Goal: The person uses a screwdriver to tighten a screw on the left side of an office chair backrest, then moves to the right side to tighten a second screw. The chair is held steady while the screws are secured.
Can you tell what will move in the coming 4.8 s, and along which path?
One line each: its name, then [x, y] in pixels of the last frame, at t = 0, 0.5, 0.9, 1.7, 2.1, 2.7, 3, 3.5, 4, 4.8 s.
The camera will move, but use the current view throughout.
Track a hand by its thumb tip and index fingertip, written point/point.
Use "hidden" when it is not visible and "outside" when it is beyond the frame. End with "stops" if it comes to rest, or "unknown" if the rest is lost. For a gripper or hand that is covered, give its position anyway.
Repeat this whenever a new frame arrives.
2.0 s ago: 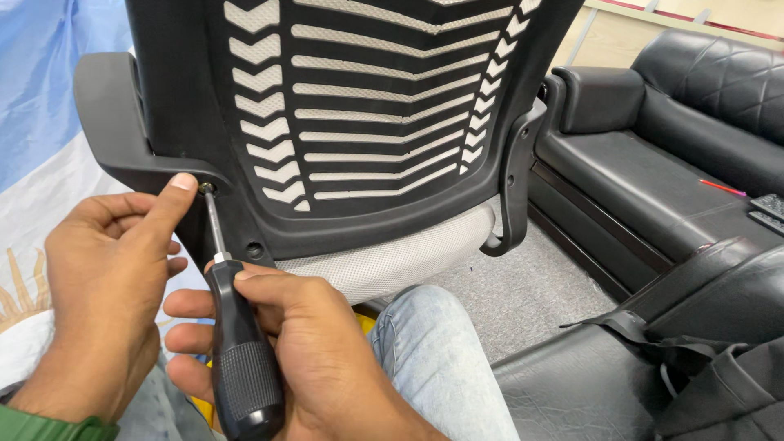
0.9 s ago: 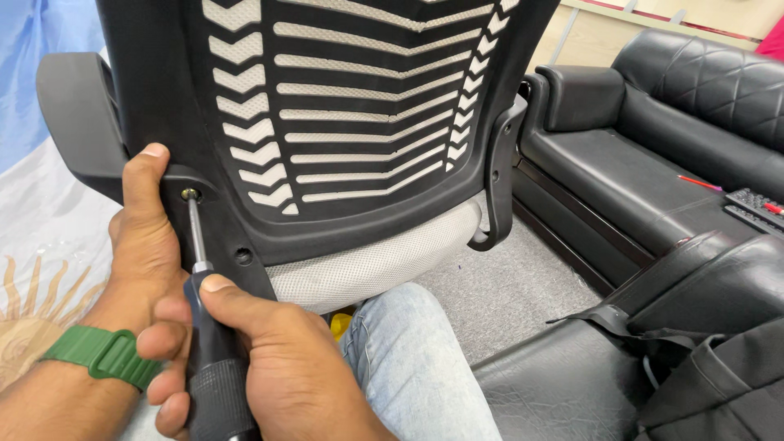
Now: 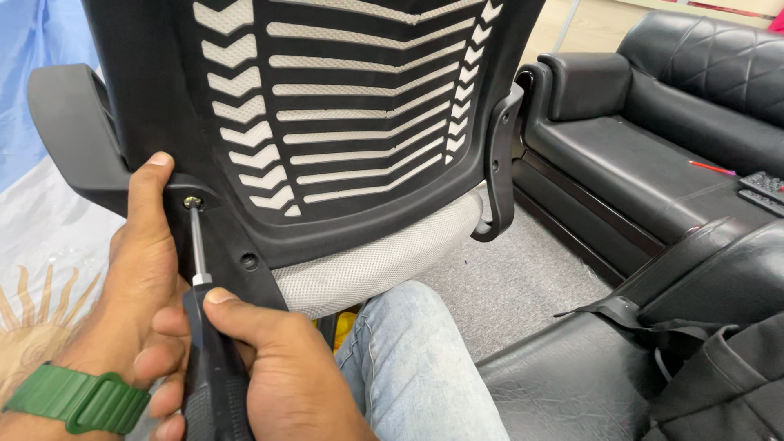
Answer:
black-handled screwdriver: [209, 343] [220, 340] [213, 344] [230, 336] [209, 341] [210, 328] [207, 333] [181, 328] [168, 318] [213, 325]
small brass screw: [192, 202] [194, 210] [190, 206] [176, 199] [175, 199] hidden hidden hidden hidden [234, 209]
left hand: [154, 167]/[183, 252] [155, 177]/[167, 244] [160, 175]/[195, 239] [209, 213]/[208, 260] [196, 210]/[208, 233] [195, 192]/[208, 209] [205, 198]/[217, 216] [192, 197]/[212, 212] [188, 195]/[207, 210] [199, 207]/[212, 225]
right hand: [214, 290]/[161, 320] [238, 290]/[154, 320] [200, 292]/[178, 329] [221, 281]/[184, 293] [229, 289]/[135, 330] [229, 273]/[109, 332] [213, 298]/[170, 329] [208, 335]/[174, 362] [203, 338]/[157, 399] [197, 341]/[191, 382]

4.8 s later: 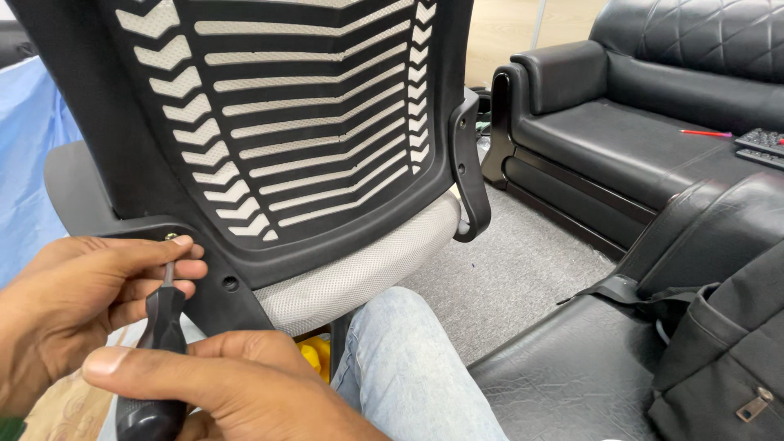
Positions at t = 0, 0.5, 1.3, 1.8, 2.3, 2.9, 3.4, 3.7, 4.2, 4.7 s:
black-handled screwdriver: [160, 339] [129, 339] [110, 363] [100, 367] [98, 361] [129, 358] [107, 348] [92, 380] [149, 340] [173, 336]
small brass screw: [172, 238] [155, 233] [116, 244] [87, 251] [66, 259] [83, 254] [73, 252] [80, 251] [81, 253] [87, 265]
left hand: [172, 243]/[188, 259] [165, 236]/[180, 250] [165, 243]/[189, 252] [155, 245]/[188, 252] [146, 245]/[173, 250] [154, 246]/[185, 253] [141, 240]/[176, 246] [155, 246]/[183, 259] [76, 232]/[114, 277] [107, 221]/[161, 210]
right hand: [144, 353]/[145, 390] [158, 329]/[112, 364] [146, 330]/[93, 394] [134, 337]/[77, 396] [141, 318]/[59, 399] [154, 319]/[74, 383] [151, 323]/[83, 375] [130, 330]/[82, 366] [160, 306]/[103, 354] [185, 303]/[138, 344]

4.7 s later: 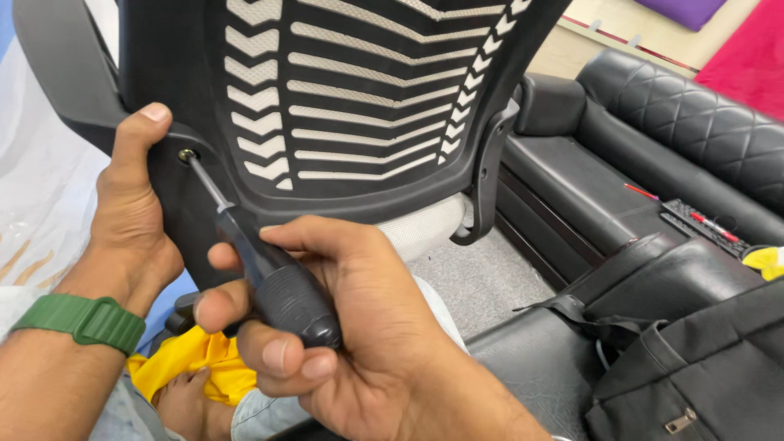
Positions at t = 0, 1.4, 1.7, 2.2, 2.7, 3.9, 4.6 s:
black-handled screwdriver: [263, 261] [279, 268] [284, 263] [291, 260] [288, 256] [251, 270] [244, 271]
black and white mesh office chair: [343, 147] [344, 139] [350, 135] [353, 138] [348, 141] [353, 132] [356, 132]
small brass screw: [186, 156] [192, 141] [204, 140] [219, 137] [211, 141] [213, 138] [221, 138]
left hand: [161, 111]/[201, 118] [171, 161]/[116, 111] [186, 161]/[119, 116] [181, 160]/[124, 107] [176, 167]/[129, 110] [221, 83]/[150, 120] [230, 80]/[155, 114]
right hand: [280, 228]/[225, 261] [289, 241]/[242, 265] [292, 238]/[250, 262] [305, 241]/[266, 265] [306, 241]/[270, 264] [255, 240]/[209, 264] [255, 236]/[190, 247]

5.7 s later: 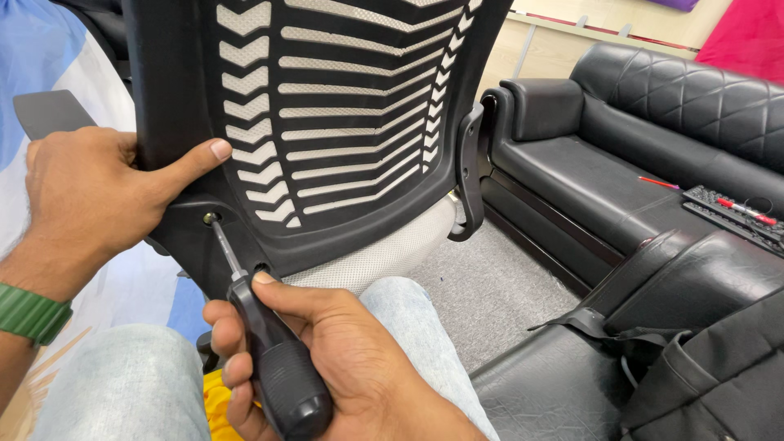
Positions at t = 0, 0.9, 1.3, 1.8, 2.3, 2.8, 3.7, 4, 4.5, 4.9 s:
black-handled screwdriver: [261, 328] [243, 339] [253, 335] [253, 340] [254, 338] [266, 330] [267, 332] [261, 334] [254, 344] [274, 309]
left hand: [219, 155]/[163, 190] [221, 159]/[174, 184] [218, 158]/[172, 181] [216, 158]/[171, 187] [212, 157]/[167, 187] [218, 159]/[176, 183] [217, 158]/[172, 190] [210, 160]/[163, 194] [215, 159]/[169, 194] [193, 182]/[173, 179]
right hand: [259, 281]/[217, 314] [239, 274]/[207, 322] [257, 300]/[206, 314] [238, 286]/[215, 333] [257, 292]/[219, 328] [272, 285]/[205, 320] [273, 290]/[225, 314] [260, 282]/[212, 322] [258, 298]/[185, 319] [272, 271]/[220, 284]

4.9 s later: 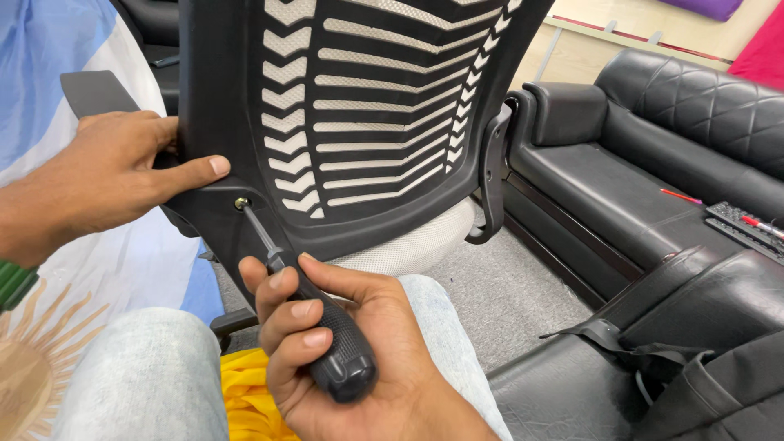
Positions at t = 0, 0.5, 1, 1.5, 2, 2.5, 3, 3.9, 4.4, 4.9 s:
black-handled screwdriver: [303, 298] [275, 330] [293, 329] [293, 324] [307, 320] [305, 323] [310, 339] [341, 341] [348, 338] [339, 351]
left hand: [222, 166]/[201, 161] [220, 157]/[205, 148] [217, 154]/[199, 140] [252, 235]/[239, 214] [223, 234]/[219, 207] [246, 301]/[216, 286] [247, 334]/[234, 330] [222, 330]/[218, 330] [199, 297]/[198, 299] [225, 306]/[222, 311]
right hand: [302, 259]/[251, 268] [252, 271]/[243, 304] [284, 268]/[248, 308] [284, 262]/[249, 301] [302, 264]/[266, 301] [302, 308]/[278, 320] [301, 326]/[288, 331] [327, 323]/[324, 333] [326, 310]/[319, 315] [308, 325]/[310, 331]

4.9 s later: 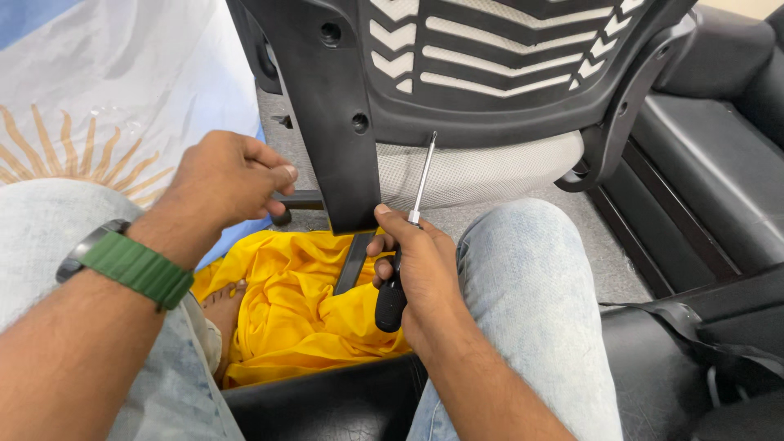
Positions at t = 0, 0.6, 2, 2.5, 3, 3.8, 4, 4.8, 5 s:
black-handled screwdriver: [407, 245] [291, 220] [471, 279] [551, 276] [561, 262] [467, 224] [481, 208] [547, 185] [550, 191]
black and white mesh office chair: [472, 67] [472, 67] [449, 39] [375, 21] [298, 12] [232, 33] [242, 29] outside outside
left hand: [290, 172]/[284, 178] [240, 186]/[248, 187] [309, 117]/[198, 41] [232, 97]/[118, 11] [143, 80]/[102, 58] [52, 99]/[52, 118] [57, 126]/[23, 112] [493, 125]/[491, 48] [491, 143]/[490, 52]
right hand: [381, 207]/[378, 218] [239, 174]/[234, 207] [490, 214]/[450, 201] [582, 218]/[530, 213] [604, 210]/[539, 199] [507, 181]/[446, 153] [511, 161]/[460, 145] [578, 145]/[520, 134] [581, 153]/[528, 142]

